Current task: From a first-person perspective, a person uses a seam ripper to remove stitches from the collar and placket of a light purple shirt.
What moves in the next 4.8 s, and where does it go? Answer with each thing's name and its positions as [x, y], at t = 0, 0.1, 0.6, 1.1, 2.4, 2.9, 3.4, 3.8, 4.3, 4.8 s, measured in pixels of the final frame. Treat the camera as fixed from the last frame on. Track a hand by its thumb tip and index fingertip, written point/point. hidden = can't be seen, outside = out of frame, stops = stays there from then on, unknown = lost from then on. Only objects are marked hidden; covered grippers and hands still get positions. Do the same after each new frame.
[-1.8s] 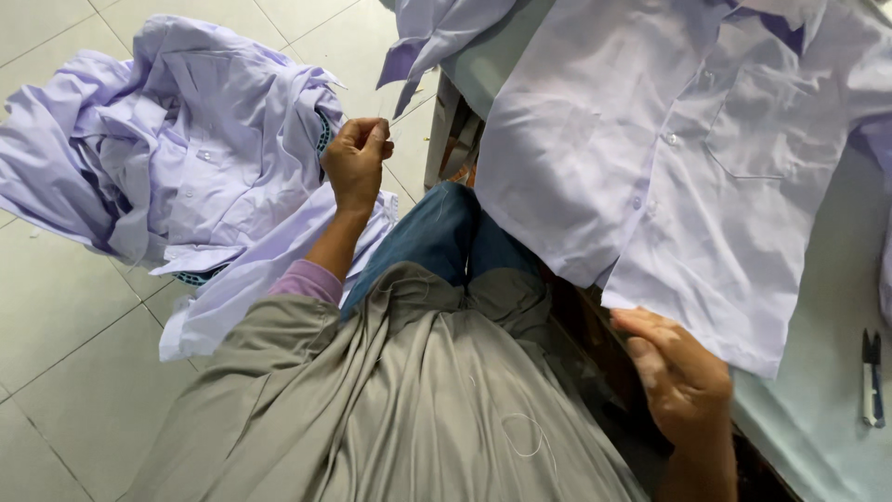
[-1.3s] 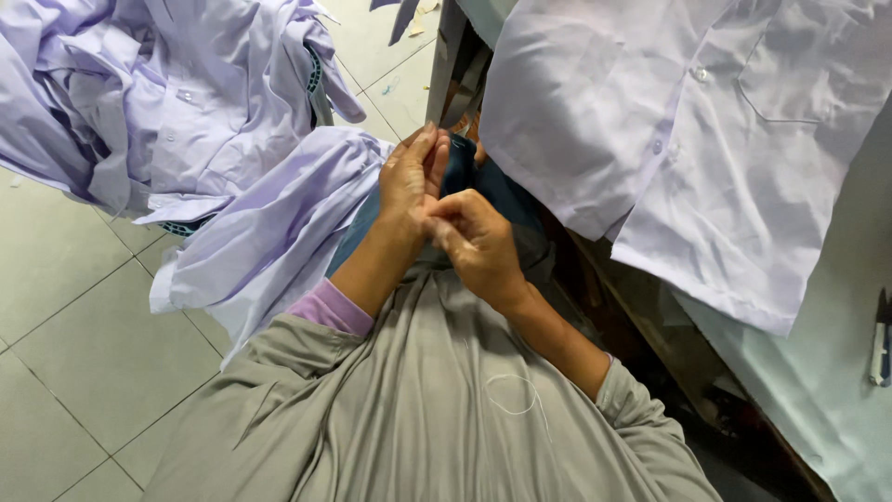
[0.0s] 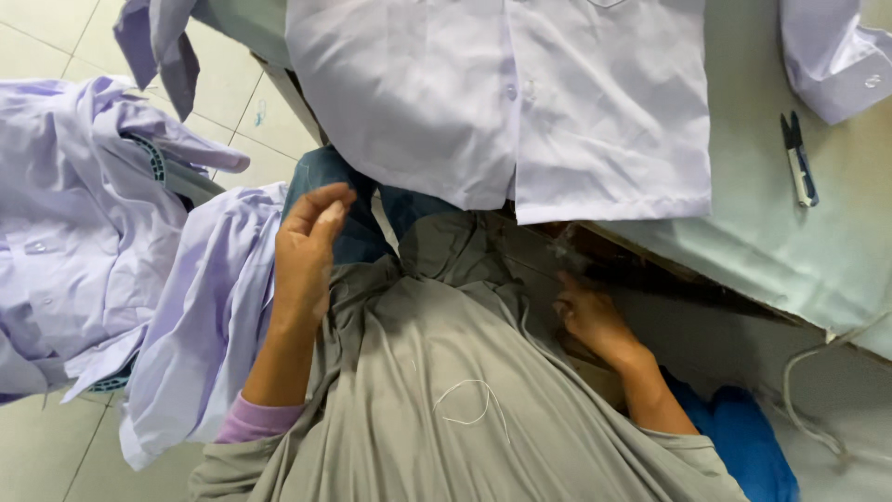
light purple long-sleeved shirt: [509, 49] [509, 49] outside outside outside outside outside outside outside outside
left hand: [343, 213]/[345, 191] [355, 220]/[359, 197] [479, 128]/[495, 110] [499, 115]/[493, 111] [527, 108]/[529, 94] [532, 98]/[526, 97] [533, 99]/[517, 99] [542, 88]/[528, 89] [517, 77]/[513, 72] [518, 116]/[522, 105]
right hand: [563, 313]/[555, 292] [547, 318]/[534, 302] [536, 101]/[545, 99] [530, 117]/[532, 110] [546, 102]/[533, 103] [531, 113]/[533, 109] [536, 111]/[543, 109] [539, 112]/[549, 111] [532, 114]/[537, 102] [541, 127]/[541, 119]

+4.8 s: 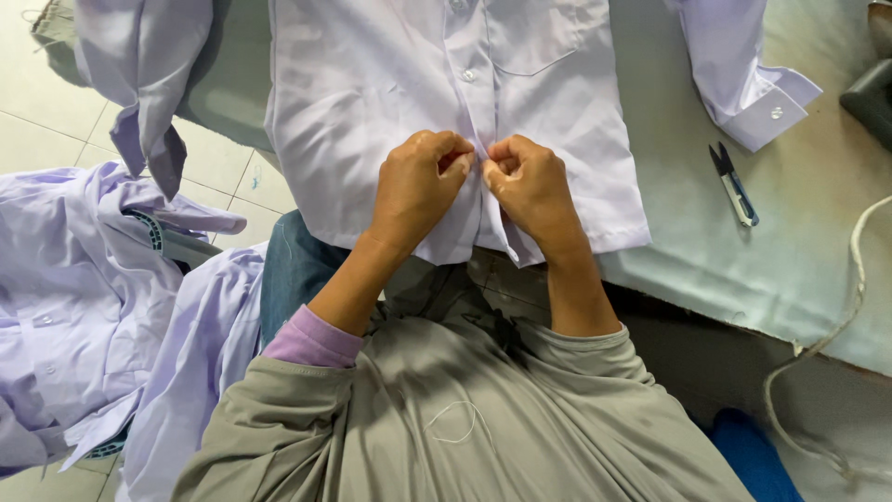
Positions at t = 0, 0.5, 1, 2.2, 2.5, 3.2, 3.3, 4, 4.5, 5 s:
light purple long-sleeved shirt: [463, 75] [479, 69] [490, 79] [466, 98] [468, 96] [475, 86] [462, 89] [463, 102] stops
thread snips with black blades: [733, 184] [733, 184] [733, 184] [733, 184] [727, 177] [764, 219] [709, 254] [528, 181] [501, 185] [497, 182]
left hand: [466, 169]/[468, 159] [500, 162]/[499, 164] [512, 165]/[513, 169] [494, 189]/[496, 190] [489, 192]/[493, 191] [543, 159]/[514, 152] [522, 124]/[487, 139] [486, 143]/[488, 147] [485, 141]/[483, 143] [489, 146]/[490, 150]
right hand: [491, 176]/[491, 168] [510, 157]/[508, 152] [530, 161]/[520, 154] [505, 189]/[505, 195] [718, 170]/[746, 138] [766, 228]/[783, 224] [711, 250]/[717, 251] [549, 153]/[497, 157] [511, 170]/[477, 182] [503, 165]/[477, 173]

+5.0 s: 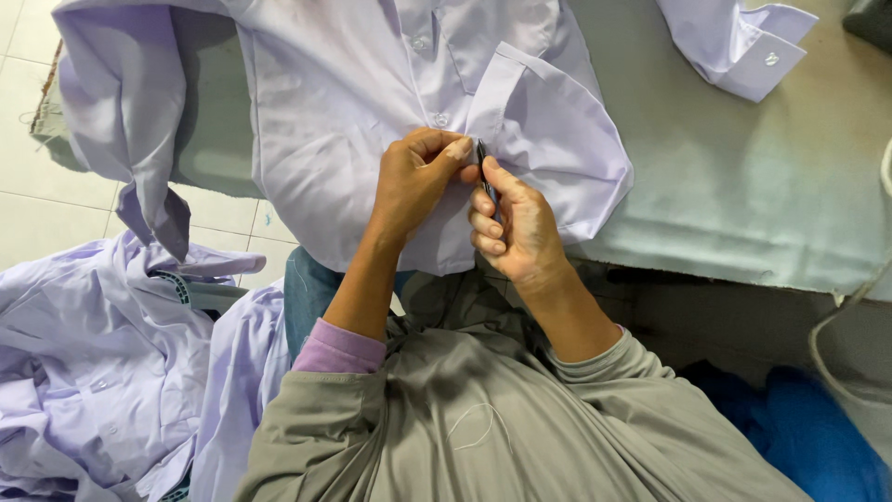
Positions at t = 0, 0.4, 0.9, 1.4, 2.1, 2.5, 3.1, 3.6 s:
thread snips with black blades: [489, 183] [487, 180] [489, 178] [829, 147] [836, 180] stops
left hand: [472, 151]/[475, 153] [469, 148]/[474, 149] [470, 151]/[472, 148] [469, 166]/[472, 143] [465, 196]/[464, 174] [453, 179]/[443, 161] [453, 176]/[450, 170] [451, 178]/[449, 171]
right hand: [491, 166]/[467, 178] [489, 164]/[469, 179] [491, 165]/[471, 180] [821, 146]/[823, 136] [497, 186]/[488, 192] [494, 194]/[496, 200] [676, 195]/[671, 190] [686, 278]/[694, 298]

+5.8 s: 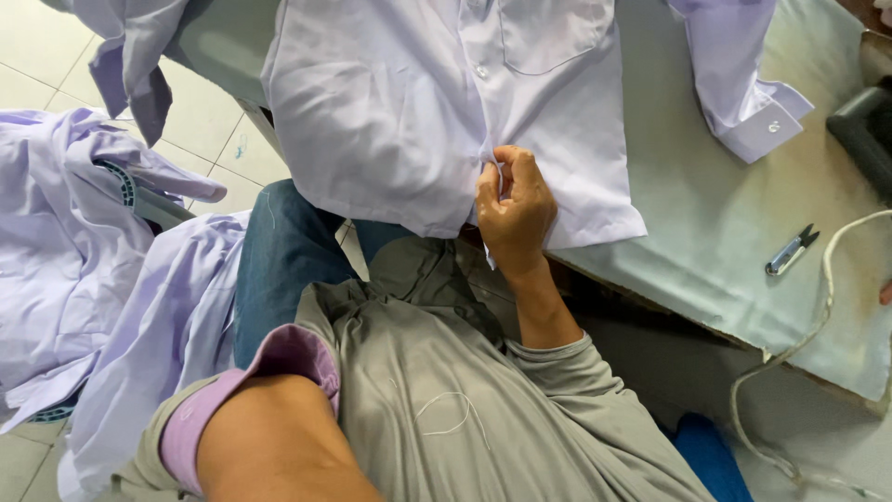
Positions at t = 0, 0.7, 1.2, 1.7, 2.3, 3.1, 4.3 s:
light purple long-sleeved shirt: [474, 72] [471, 72] [481, 71] [476, 68] [478, 61] [481, 57] [499, 51]
right hand: [497, 173]/[498, 167] [495, 172]/[498, 165] [506, 160]/[510, 157] [487, 166]/[493, 162] [495, 156]/[494, 152] [496, 163]/[500, 158] [517, 144]/[512, 144]

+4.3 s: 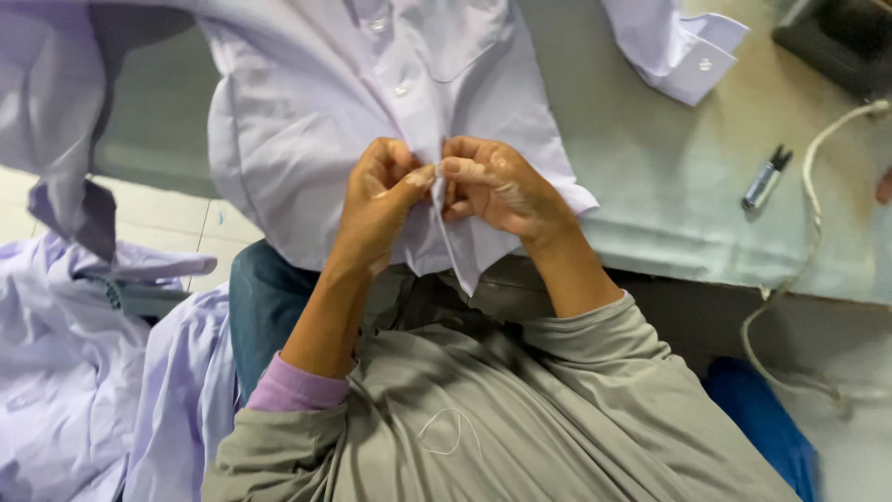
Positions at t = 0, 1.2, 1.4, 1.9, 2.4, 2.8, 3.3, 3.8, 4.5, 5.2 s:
light purple long-sleeved shirt: [397, 91] [421, 243] [415, 222] [424, 219] [427, 205] [426, 213] [420, 215] [418, 222] [421, 221] [409, 212]
left hand: [440, 178]/[415, 169] [311, 138]/[315, 133] [277, 75]/[289, 94] [264, 3]/outside outside outside [186, 33]/[200, 25] [257, 41]/[276, 45] [323, 22]/[281, 54] [325, 54]/[319, 54]
right hand: [444, 171]/[442, 170] [410, 99]/[411, 115] [394, 19]/[404, 43] [408, 20]/[411, 6] [459, 6]/outside [414, 7]/outside [424, 38]/[418, 21] [408, 30]/[405, 13] [382, 50]/[375, 4] [362, 81]/[373, 92]

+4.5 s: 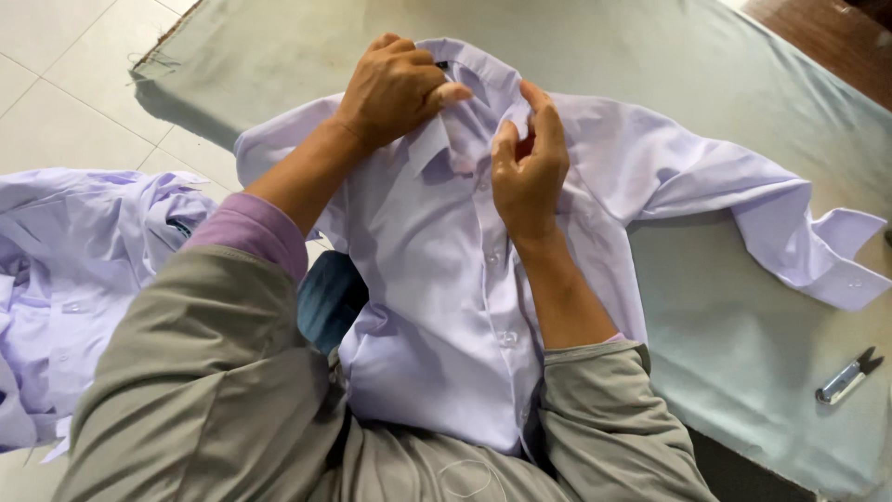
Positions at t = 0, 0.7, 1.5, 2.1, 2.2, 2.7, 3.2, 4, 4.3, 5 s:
light purple long-sleeved shirt: [488, 286] [481, 274] [482, 270] [480, 270] [480, 270] [482, 271] [483, 265] stops
left hand: [470, 92]/[423, 104] [465, 121]/[460, 119] [464, 122]/[469, 120] [479, 133]/[471, 140] [480, 136]/[477, 141] [463, 125]/[470, 116] [465, 117]/[466, 127] [467, 115]/[460, 128] [457, 120]/[455, 124] [462, 128]/[461, 118]
right hand: [514, 132]/[524, 95] [483, 148]/[488, 160] [486, 137]/[487, 148] [497, 142]/[510, 145] [501, 145]/[514, 150] [485, 136]/[494, 140] [492, 120]/[496, 123] [469, 129]/[479, 137] [462, 128]/[468, 133] [470, 125]/[470, 122]

